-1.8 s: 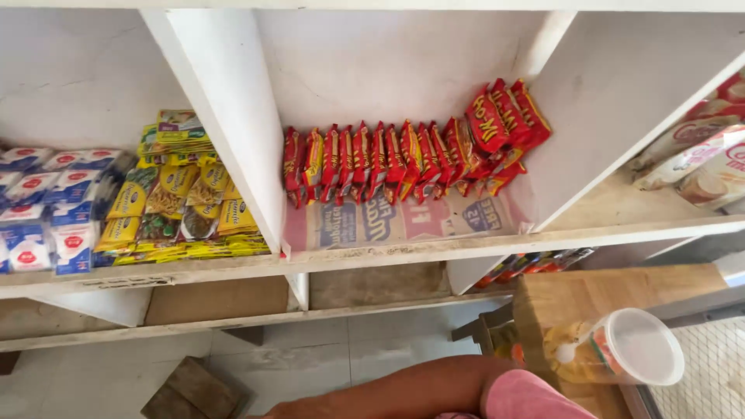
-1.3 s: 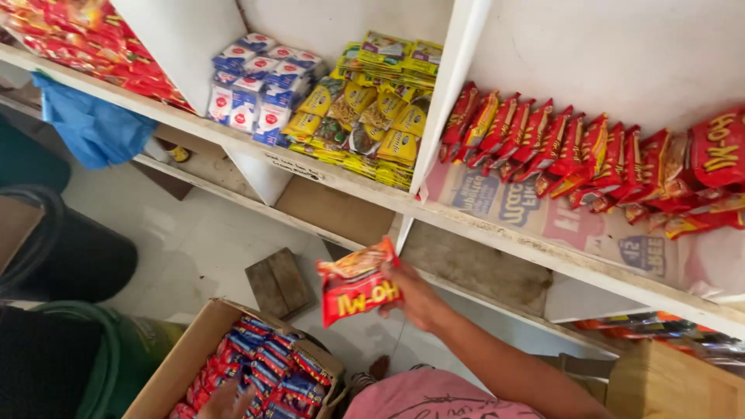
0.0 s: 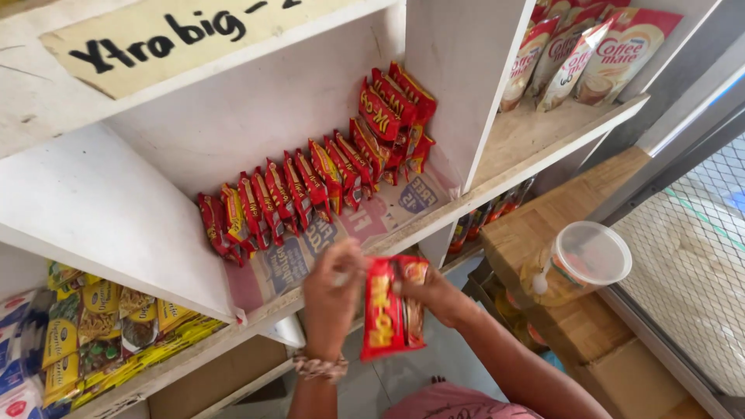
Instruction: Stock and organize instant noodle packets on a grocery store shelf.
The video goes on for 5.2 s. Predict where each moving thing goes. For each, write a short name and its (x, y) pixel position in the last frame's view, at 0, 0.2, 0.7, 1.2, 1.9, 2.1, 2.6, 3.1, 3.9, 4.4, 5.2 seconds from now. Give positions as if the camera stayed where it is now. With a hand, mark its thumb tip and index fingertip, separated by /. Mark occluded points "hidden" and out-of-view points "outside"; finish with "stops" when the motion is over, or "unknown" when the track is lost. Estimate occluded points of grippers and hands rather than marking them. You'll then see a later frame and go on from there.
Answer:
red Ho-Mi noodle packet: (393, 306) (400, 267) (389, 288) (384, 290) (386, 268) (395, 267) (411, 249) (397, 188) (369, 120) (373, 113) (375, 115)
left hand: (380, 270)/(368, 263) (328, 288)/(342, 270) (351, 284)/(362, 271) (335, 285)/(353, 270) (341, 269)/(352, 272) (350, 263)/(357, 263) (372, 247)/(384, 255) (358, 164)/(354, 165) (346, 97)/(340, 103) (355, 97)/(350, 95) (360, 107)/(344, 98)
right hand: (393, 298)/(386, 284) (412, 257)/(406, 248) (414, 247)/(407, 245) (416, 251)/(409, 255) (434, 240)/(426, 245) (434, 237)/(433, 254) (454, 225)/(443, 238) (424, 210)/(422, 205) (378, 147)/(386, 152) (382, 149)/(385, 149) (388, 164)/(389, 152)

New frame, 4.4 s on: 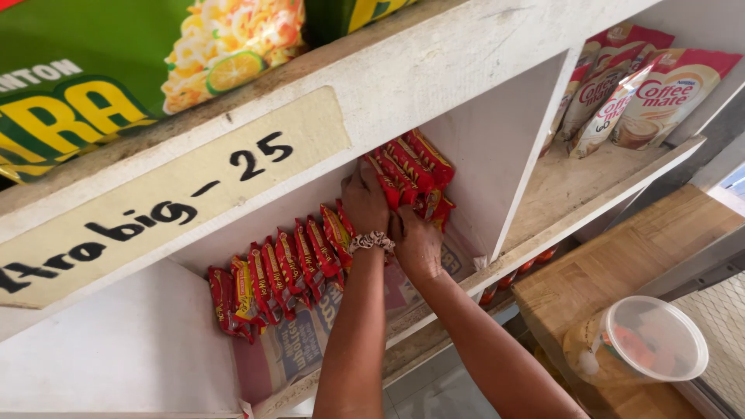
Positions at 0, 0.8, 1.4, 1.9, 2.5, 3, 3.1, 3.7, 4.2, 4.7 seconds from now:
red Ho-Mi noodle packet: (385, 180) (388, 180) (384, 184) (364, 208) stops
left hand: (364, 166)/(361, 160) (371, 172)/(355, 161) (376, 177)/(352, 170) (323, 310)/(334, 283) outside outside outside outside outside outside
right hand: (396, 218)/(399, 216) (403, 232)/(403, 218) (426, 301)/(430, 294) (440, 376)/(439, 378) outside outside outside outside outside (430, 394)/(423, 401)

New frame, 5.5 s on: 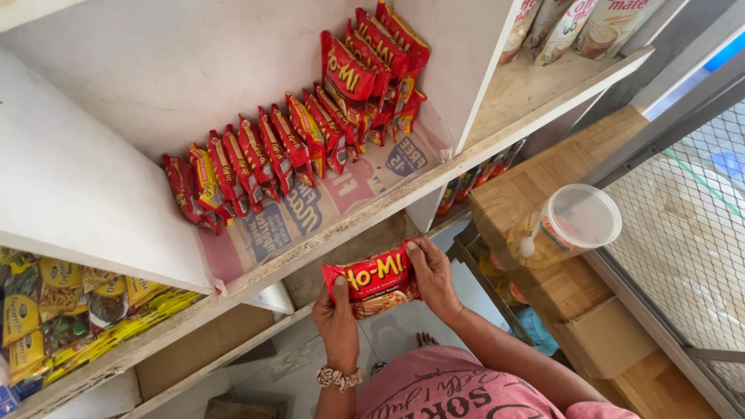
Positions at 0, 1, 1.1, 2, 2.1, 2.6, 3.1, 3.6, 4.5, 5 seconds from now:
red Ho-Mi noodle packet: (372, 282) (354, 267) (351, 267) (361, 284) (362, 285) (367, 284) (372, 278) (376, 247) (338, 67) (333, 66)
left hand: (339, 279)/(350, 275) (311, 281)/(325, 272) (304, 279)/(318, 275) (323, 279)/(329, 273) (325, 280)/(328, 273) (317, 274)/(325, 269) (351, 273)/(358, 272) (339, 247)/(341, 237) (308, 51)/(306, 39) (317, 66)/(305, 47)
right hand: (411, 245)/(406, 255) (399, 264)/(399, 264) (399, 268)/(400, 265) (392, 244)/(392, 250) (395, 247)/(394, 249) (404, 248)/(405, 251) (404, 242)/(405, 242) (411, 243)/(408, 248) (351, 106)/(357, 113) (349, 107)/(354, 111)

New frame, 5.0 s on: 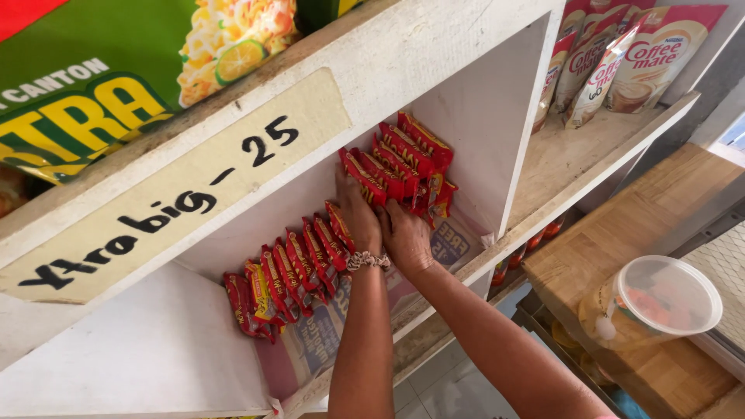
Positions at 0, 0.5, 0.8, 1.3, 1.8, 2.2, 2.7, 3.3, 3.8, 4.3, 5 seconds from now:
red Ho-Mi noodle packet: hidden hidden hidden hidden hidden hidden hidden outside outside outside (403, 391)
left hand: (349, 180)/(337, 163) (354, 185)/(342, 169) (333, 179)/(336, 179) (353, 168)/(348, 170) (323, 185)/(325, 186) outside outside outside outside outside (360, 388)/(361, 375)
right hand: (382, 210)/(387, 212) (417, 258)/(418, 245) (470, 314)/(467, 304) (526, 364)/(519, 366) (506, 370)/(501, 375) (463, 392)/(457, 394) outside outside outside outside (417, 346)/(419, 354)

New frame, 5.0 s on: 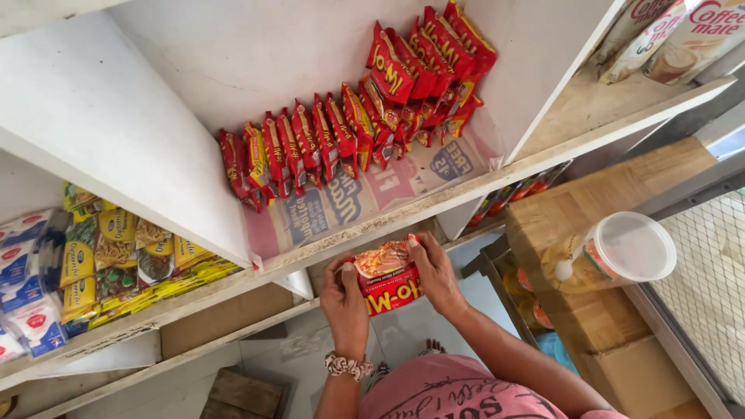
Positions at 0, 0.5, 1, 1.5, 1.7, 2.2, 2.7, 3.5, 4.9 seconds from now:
red Ho-Mi noodle packet: (388, 278) (387, 268) (395, 263) (394, 301) (403, 307) (401, 314) (409, 277) (407, 274) (372, 83)
left hand: (350, 267)/(351, 257) (344, 269)/(353, 267) (345, 272)/(359, 259) (384, 287)/(386, 274) (395, 289)/(397, 275) (399, 297)/(403, 288) (361, 270)/(368, 264) (369, 271)/(380, 270) (350, 50)/(350, 45)
right hand: (410, 243)/(409, 251) (425, 240)/(420, 247) (438, 241)/(435, 252) (409, 241)/(409, 214) (398, 269)/(392, 253) (405, 258)/(406, 257) (444, 234)/(436, 248) (450, 240)/(442, 253) (381, 120)/(390, 125)

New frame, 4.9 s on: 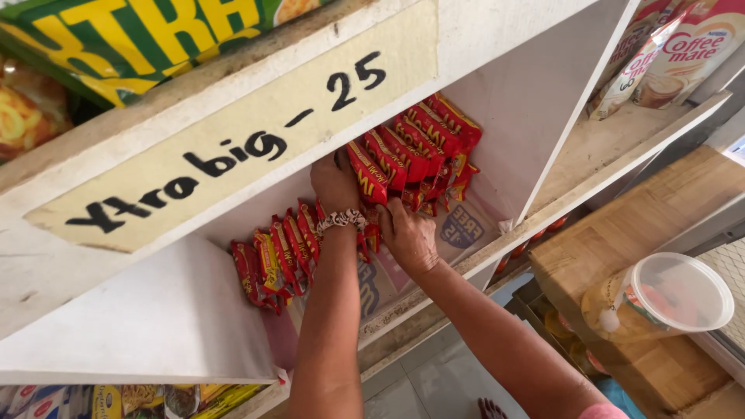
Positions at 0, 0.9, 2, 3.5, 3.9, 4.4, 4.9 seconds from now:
red Ho-Mi noodle packet: hidden hidden hidden outside outside (403, 388) (439, 368)
left hand: (340, 148)/(340, 143) (347, 166)/(350, 158) outside outside outside (363, 404)/(367, 388) (399, 372)/(407, 354)
right hand: (382, 209)/(391, 212) (423, 261)/(421, 246) (474, 372)/(466, 369) (428, 382)/(425, 382) outside (417, 389)/(415, 368) (478, 339)/(475, 353)

